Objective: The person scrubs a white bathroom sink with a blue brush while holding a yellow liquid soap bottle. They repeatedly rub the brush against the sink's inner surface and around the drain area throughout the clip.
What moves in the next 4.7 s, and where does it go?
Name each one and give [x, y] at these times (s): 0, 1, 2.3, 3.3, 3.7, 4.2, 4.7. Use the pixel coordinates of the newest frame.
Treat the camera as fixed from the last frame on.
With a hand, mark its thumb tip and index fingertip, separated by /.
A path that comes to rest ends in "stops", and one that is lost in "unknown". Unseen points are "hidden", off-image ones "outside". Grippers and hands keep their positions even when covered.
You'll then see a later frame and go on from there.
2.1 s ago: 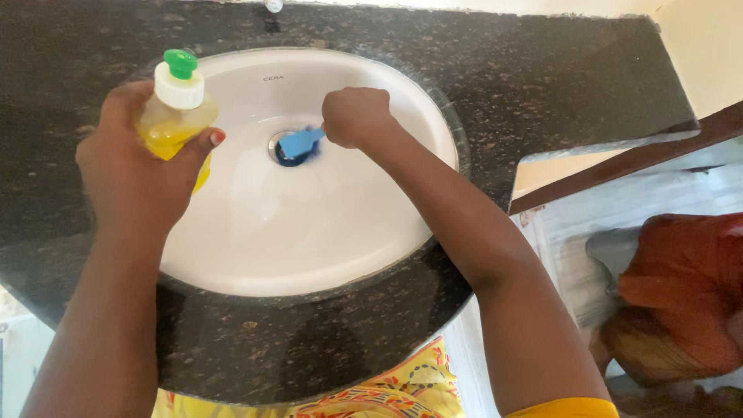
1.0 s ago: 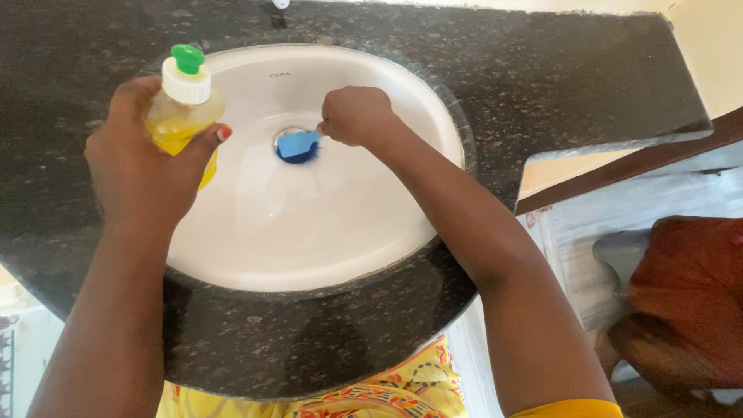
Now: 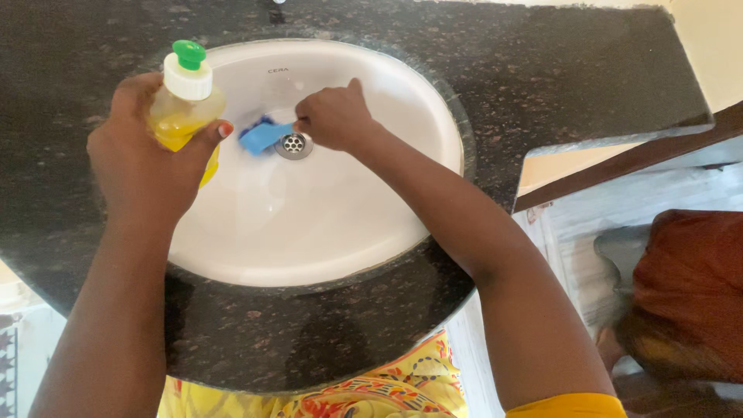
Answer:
blue scrub brush: [272, 134] [298, 111] [287, 136] [283, 191] [273, 202] [276, 193] [271, 190]
right hand: [300, 129]/[310, 130] [324, 103]/[329, 100] [310, 124]/[330, 118] [307, 164]/[332, 159] [298, 168]/[316, 156] [300, 160]/[317, 149] [300, 156]/[314, 148]

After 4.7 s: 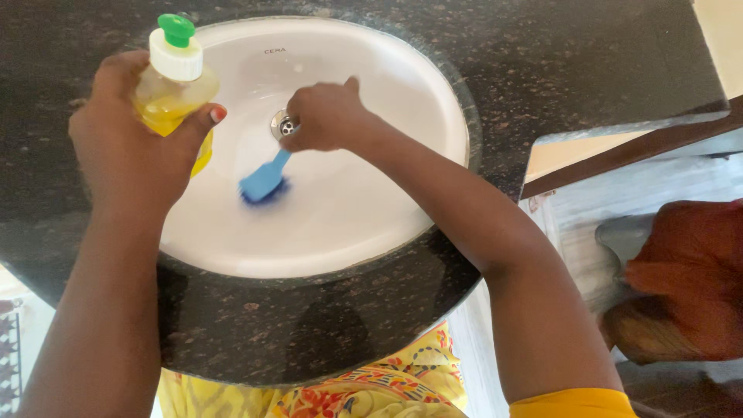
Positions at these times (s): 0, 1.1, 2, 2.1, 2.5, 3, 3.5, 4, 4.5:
blue scrub brush: [269, 176] [244, 190] [279, 129] [241, 190] [274, 130] [280, 113] [286, 114] [277, 123] [283, 118]
right hand: [300, 142]/[315, 134] [272, 159]/[291, 146] [290, 117]/[306, 109] [272, 157]/[292, 147] [285, 119]/[303, 110] [292, 102]/[309, 95] [299, 105]/[316, 98] [293, 115]/[311, 109] [300, 108]/[317, 102]

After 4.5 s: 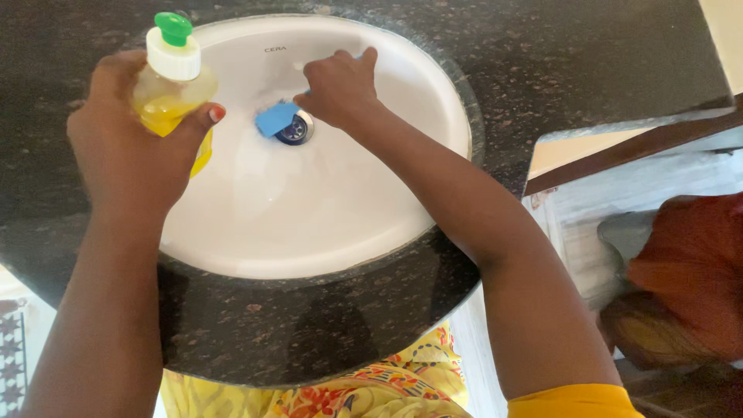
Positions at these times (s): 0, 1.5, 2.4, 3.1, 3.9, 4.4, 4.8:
blue scrub brush: [282, 116] [256, 138] [226, 177] [231, 128] [257, 125] [300, 190] [346, 129]
right hand: [299, 106]/[316, 100] [278, 126]/[299, 117] [260, 156]/[280, 145] [264, 118]/[271, 114] [296, 105]/[297, 107] [328, 149]/[346, 141] [366, 110]/[372, 101]

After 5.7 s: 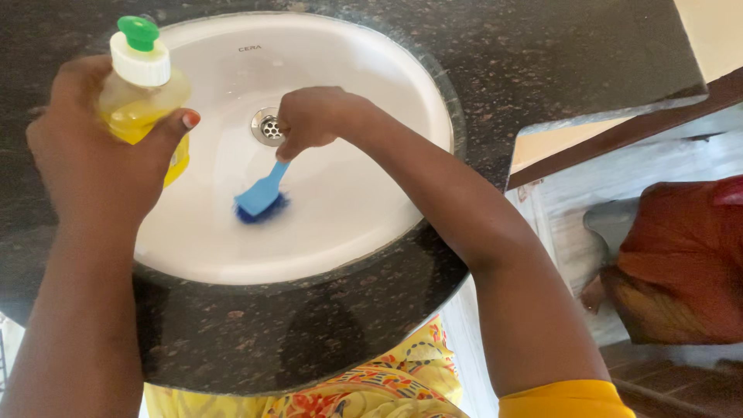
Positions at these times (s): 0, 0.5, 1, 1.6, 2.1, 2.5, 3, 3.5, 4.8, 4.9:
blue scrub brush: [266, 192] [268, 198] [292, 108] [323, 112] [291, 131] [273, 206] [262, 215] [315, 147] [202, 170] [225, 127]
right hand: [289, 157]/[315, 142] [292, 162]/[316, 146] [307, 97]/[320, 90] [343, 78]/[341, 79] [312, 113]/[326, 102] [301, 166]/[321, 148] [297, 167]/[316, 152] [327, 115]/[335, 111] [238, 151]/[257, 141] [252, 120]/[268, 113]

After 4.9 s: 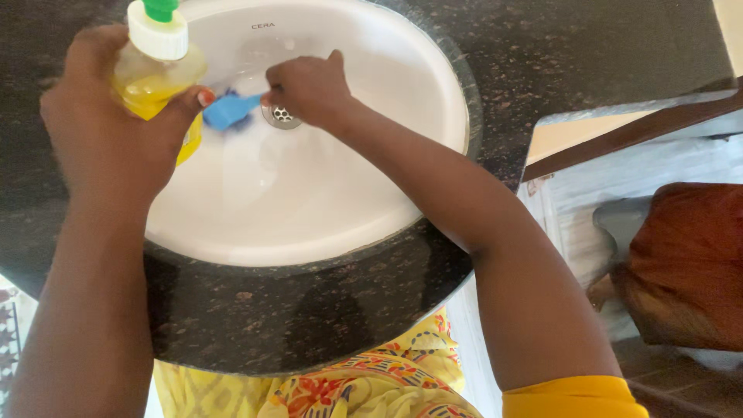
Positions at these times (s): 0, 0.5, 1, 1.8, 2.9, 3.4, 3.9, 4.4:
yellow liquid soap bottle: [159, 81] [161, 85] [217, 113] [177, 87] [166, 80] [150, 78] [149, 74] [161, 80]
blue scrub brush: [238, 108] [221, 117] [240, 95] [276, 96] [309, 115] [295, 87] [251, 118] [241, 93]
left hand: [203, 102]/[132, 50] [206, 106]/[134, 54] [253, 128]/[219, 82] [219, 108]/[157, 56] [202, 102]/[137, 50] [165, 78]/[111, 22] [187, 97]/[125, 39] [198, 106]/[136, 53]
right hand: [265, 101]/[282, 95] [249, 110]/[262, 99] [292, 91]/[285, 81] [295, 81]/[312, 81] [320, 102]/[342, 89] [303, 79]/[324, 73] [269, 106]/[289, 97] [273, 92]/[283, 86]

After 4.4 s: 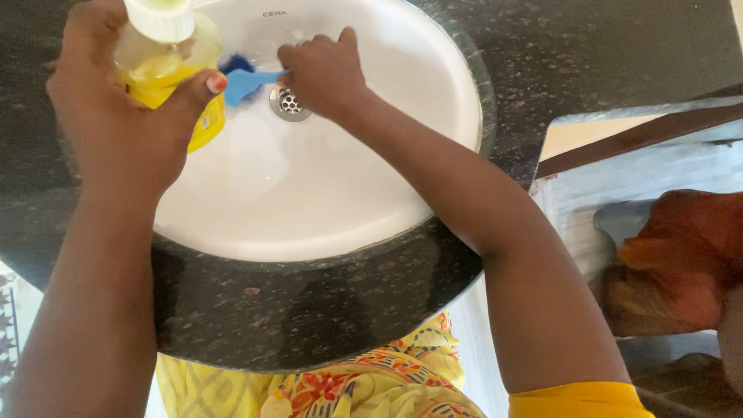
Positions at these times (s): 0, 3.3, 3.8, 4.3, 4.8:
yellow liquid soap bottle: [169, 66] [158, 65] [151, 58] [147, 65] [141, 68]
blue scrub brush: [248, 82] [332, 48] [329, 62] [326, 73] [329, 72]
left hand: [207, 94]/[144, 36] [193, 87]/[130, 33] [199, 79]/[127, 24] [197, 75]/[111, 11] [193, 77]/[107, 12]
right hand: [281, 83]/[292, 77] [367, 34]/[366, 35] [356, 36]/[357, 41] [363, 45]/[359, 52] [363, 36]/[360, 45]

